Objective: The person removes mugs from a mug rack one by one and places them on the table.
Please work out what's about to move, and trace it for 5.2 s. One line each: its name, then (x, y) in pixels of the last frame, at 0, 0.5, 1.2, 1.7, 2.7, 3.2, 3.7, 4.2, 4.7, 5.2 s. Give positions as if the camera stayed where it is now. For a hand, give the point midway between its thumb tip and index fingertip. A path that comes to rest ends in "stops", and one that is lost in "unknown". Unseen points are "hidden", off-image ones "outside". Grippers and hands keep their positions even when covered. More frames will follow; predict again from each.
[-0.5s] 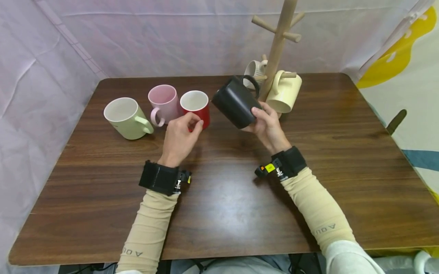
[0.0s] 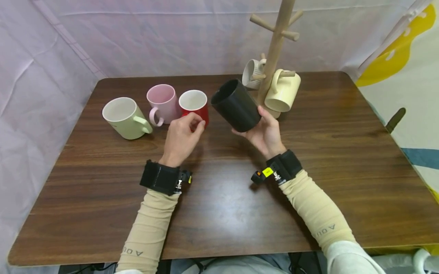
black mug: (236, 106) (234, 114) (227, 111) (222, 114) (211, 117) (208, 118) (202, 120) (194, 123) (177, 128) (165, 130)
left hand: (201, 122) (202, 119) (206, 110) (207, 108) (199, 107) (198, 107) (194, 110) (190, 116) (176, 121) (162, 123)
right hand: (249, 104) (246, 109) (240, 113) (238, 119) (238, 115) (248, 123) (249, 122) (246, 124) stops

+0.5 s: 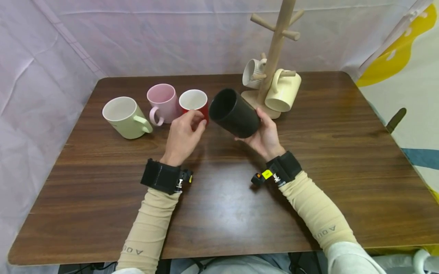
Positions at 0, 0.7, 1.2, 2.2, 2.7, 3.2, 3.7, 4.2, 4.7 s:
black mug: (235, 113) (228, 111) (223, 114) (211, 117) (208, 118) (202, 120) (194, 123) (177, 127) (165, 129)
left hand: (203, 119) (206, 110) (207, 107) (199, 106) (198, 107) (194, 110) (190, 115) (176, 121) (162, 123)
right hand: (246, 109) (240, 113) (239, 118) (239, 115) (248, 123) (249, 122) (247, 123) stops

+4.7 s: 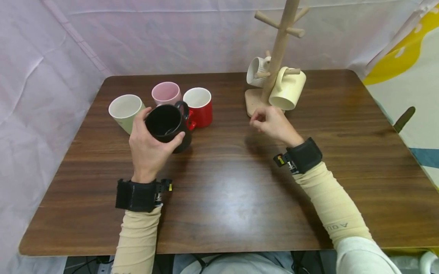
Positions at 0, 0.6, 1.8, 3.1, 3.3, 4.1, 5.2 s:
black mug: (169, 127) (158, 132) (146, 138) (143, 139) stops
left hand: (166, 121) (155, 124) (142, 130) (139, 132) (139, 133) (156, 139) (193, 136)
right hand: (250, 124) (247, 124) (246, 126) (246, 127) (247, 127) (246, 128) (260, 123)

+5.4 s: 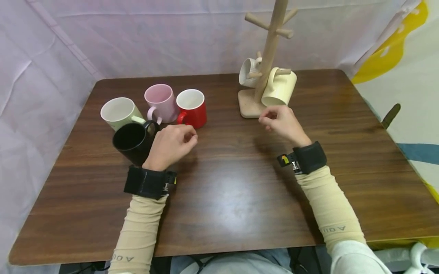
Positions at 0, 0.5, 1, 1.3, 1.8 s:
right hand: (258, 120) (280, 113) (283, 110) (289, 99) (287, 91)

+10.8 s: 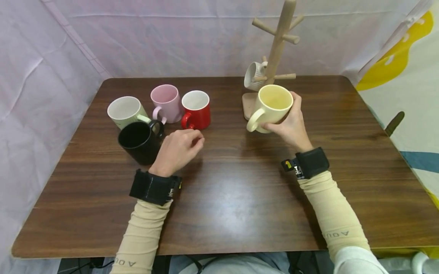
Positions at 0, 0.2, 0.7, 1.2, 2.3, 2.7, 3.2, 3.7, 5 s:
pale yellow mug: (272, 107) (267, 110) (258, 114) (252, 118) (240, 123) (237, 123) (236, 123) (236, 124) (229, 123)
left hand: (200, 140) (199, 141) (199, 141) (200, 141) (208, 137) (216, 137) (224, 145) (224, 148) (216, 143)
right hand: (271, 109) (267, 112) (259, 117) (252, 121) (241, 126) (238, 126) (238, 126) (237, 127) (234, 125)

